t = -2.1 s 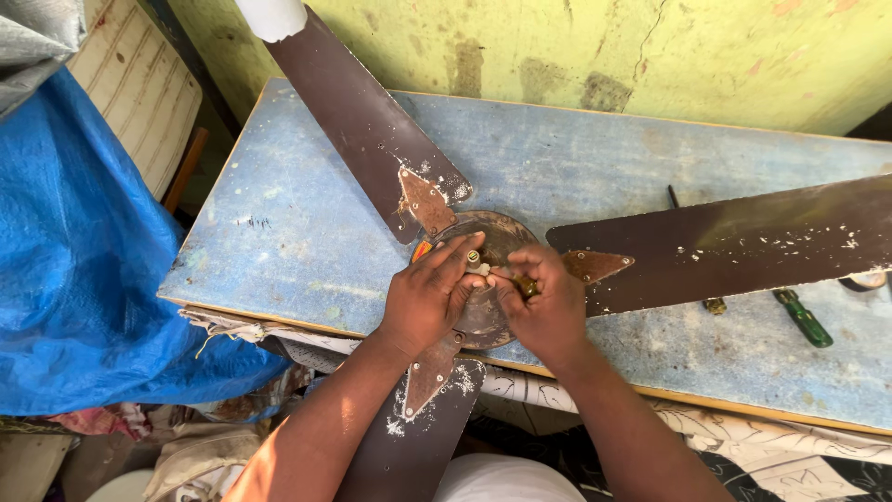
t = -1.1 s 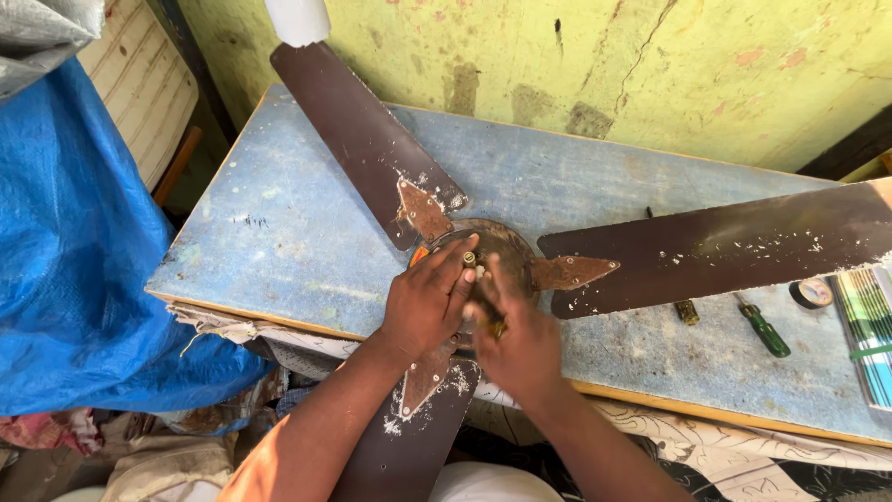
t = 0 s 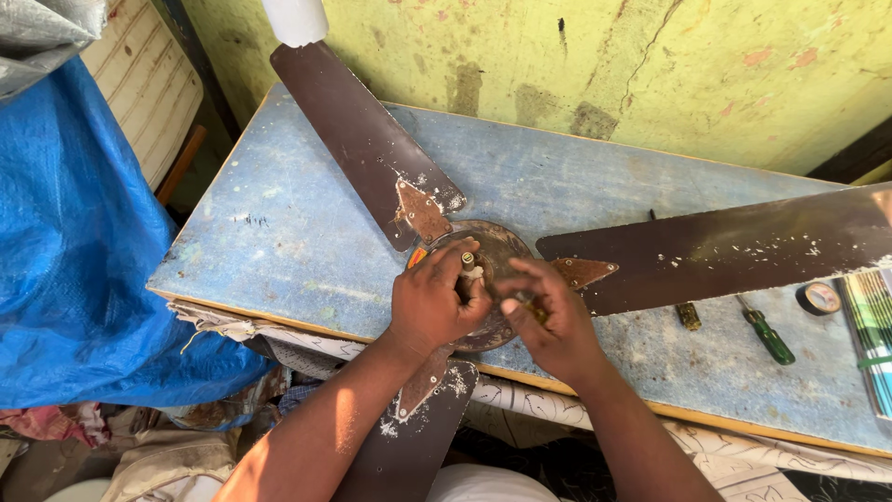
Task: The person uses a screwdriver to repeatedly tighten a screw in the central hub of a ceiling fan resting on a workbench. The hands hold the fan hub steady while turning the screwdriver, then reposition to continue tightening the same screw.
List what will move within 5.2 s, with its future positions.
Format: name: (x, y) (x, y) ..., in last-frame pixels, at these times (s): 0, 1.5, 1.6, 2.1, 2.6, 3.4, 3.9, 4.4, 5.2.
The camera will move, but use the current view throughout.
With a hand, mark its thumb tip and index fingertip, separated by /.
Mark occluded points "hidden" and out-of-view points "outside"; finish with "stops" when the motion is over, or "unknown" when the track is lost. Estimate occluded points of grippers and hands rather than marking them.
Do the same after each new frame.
small yellow-handled screwdriver: (534, 310) (527, 284) stops
right hand: (512, 305)/(517, 267) (531, 294)/(528, 288) (536, 295)/(531, 286) (540, 299)/(528, 287) (524, 299)/(529, 286) (522, 300)/(526, 287) (520, 305)/(528, 289) (519, 304)/(526, 287) (525, 301)/(534, 288)

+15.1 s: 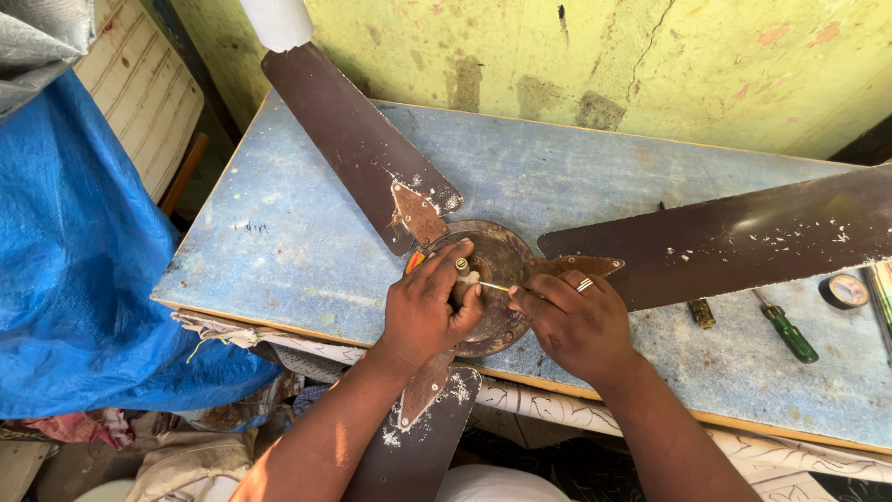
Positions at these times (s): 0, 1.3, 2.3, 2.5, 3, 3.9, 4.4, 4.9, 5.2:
small yellow-handled screwdriver: (516, 291) (525, 285) (526, 283) (527, 284) (550, 258) (495, 283) (497, 307) (497, 279) (519, 280)
left hand: (473, 285)/(466, 241) (481, 279)/(471, 237) (478, 275)/(472, 236) (477, 277)/(472, 237) (480, 277)/(471, 230) (464, 281)/(474, 237) (475, 298)/(484, 241) (472, 291)/(484, 236) (472, 295)/(473, 231)
right hand: (522, 307)/(515, 294) (531, 295)/(524, 283) (531, 294)/(524, 283) (531, 294)/(523, 283) (544, 278)/(551, 260) (489, 292)/(495, 285) (494, 310)/(495, 290) (493, 292)/(495, 277) (502, 283)/(508, 274)

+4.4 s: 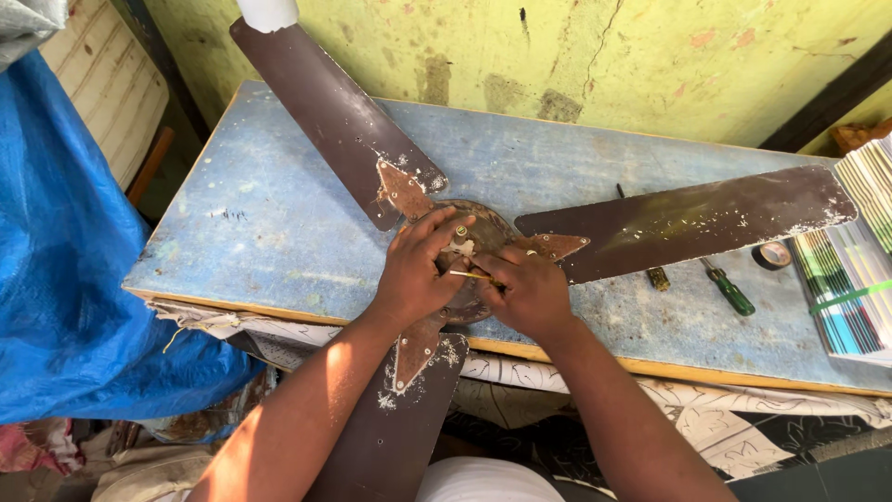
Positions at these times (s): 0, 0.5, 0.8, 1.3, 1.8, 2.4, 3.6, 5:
small yellow-handled screwdriver: (482, 278) (481, 253) (502, 251) (504, 252) (505, 250) (501, 262) (494, 256) (494, 265)
left hand: (463, 270)/(470, 217) (459, 265)/(469, 213) (461, 266)/(461, 206) (469, 261)/(472, 244) (470, 253)/(466, 247) (472, 252)/(465, 247) (471, 251)/(465, 245) (448, 237)/(455, 219)
right hand: (480, 281)/(480, 262) (478, 265)/(479, 251) (487, 254)/(492, 245) (484, 256)/(486, 249) (489, 255)/(489, 248) (497, 264)/(498, 256) (503, 267)/(492, 255) (482, 261)/(481, 247)

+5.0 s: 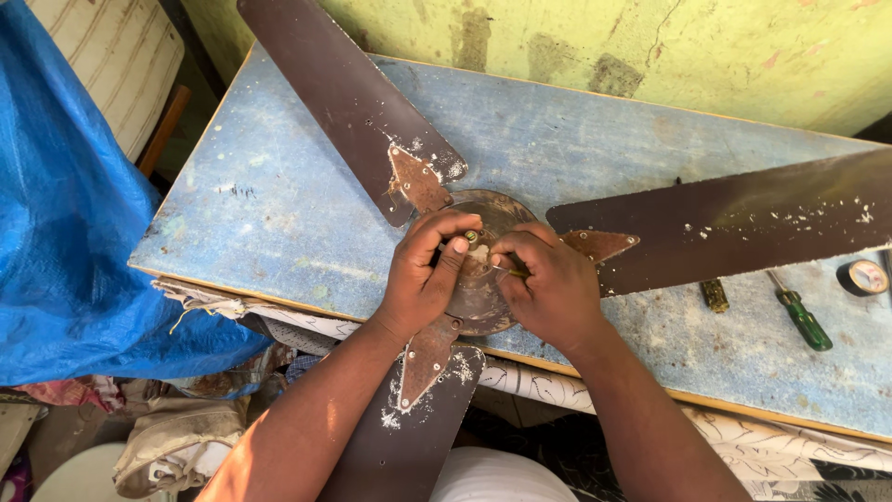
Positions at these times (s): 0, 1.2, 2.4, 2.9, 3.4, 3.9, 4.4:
small yellow-handled screwdriver: (516, 273) (503, 291) (508, 356) (500, 352) (481, 318) (508, 298) (520, 295)
left hand: (465, 239)/(474, 217) (464, 239)/(477, 225) (463, 241)/(477, 228) (463, 241)/(475, 228) (463, 243)/(475, 228) (473, 266)/(473, 224) (472, 260)/(475, 224)
right hand: (503, 267)/(502, 252) (491, 265)/(497, 257) (496, 294)/(484, 262) (485, 302)/(484, 262) (465, 313)/(487, 258) (488, 298)/(485, 261) (496, 308)/(491, 260)

